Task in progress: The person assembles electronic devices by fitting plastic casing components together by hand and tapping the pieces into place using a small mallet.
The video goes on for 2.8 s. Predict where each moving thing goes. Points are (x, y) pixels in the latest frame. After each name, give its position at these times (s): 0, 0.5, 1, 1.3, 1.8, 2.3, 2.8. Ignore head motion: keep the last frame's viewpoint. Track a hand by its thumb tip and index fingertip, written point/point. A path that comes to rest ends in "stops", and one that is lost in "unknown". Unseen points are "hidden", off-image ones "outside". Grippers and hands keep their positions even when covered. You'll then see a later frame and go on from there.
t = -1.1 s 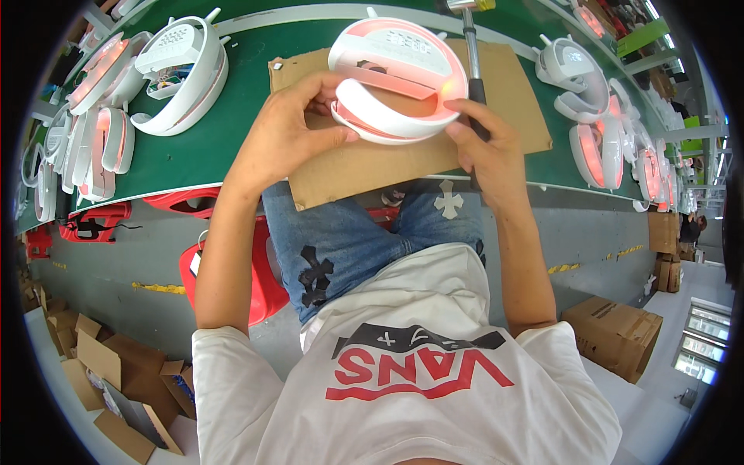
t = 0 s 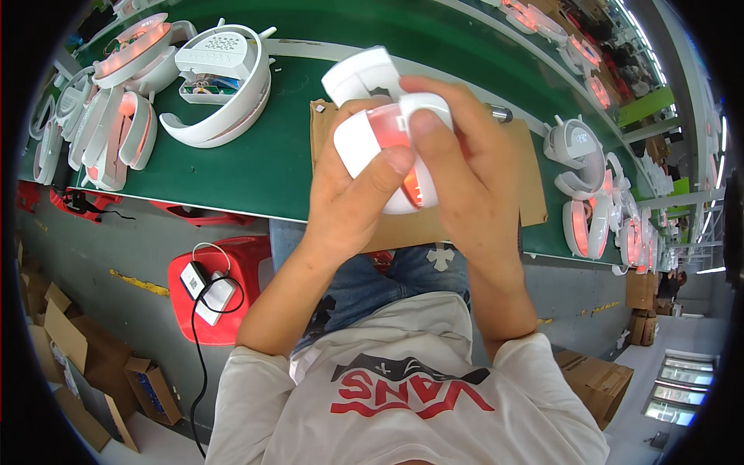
white curved lamp with red glow: (381, 130) (401, 127) (394, 123) (397, 119) (395, 126) (442, 159) (445, 149)
left hand: (394, 142)/(392, 104) (401, 147)/(416, 141) (404, 157)/(405, 153) (417, 157)/(407, 150) (451, 209)/(414, 173) (457, 283)/(455, 200) (472, 257)/(474, 188)
right hand: (416, 124)/(409, 93) (451, 149)/(419, 119) (447, 149)/(422, 120) (442, 150)/(426, 117) (458, 171)/(414, 153) (466, 149)/(376, 226) (444, 162)/(426, 222)

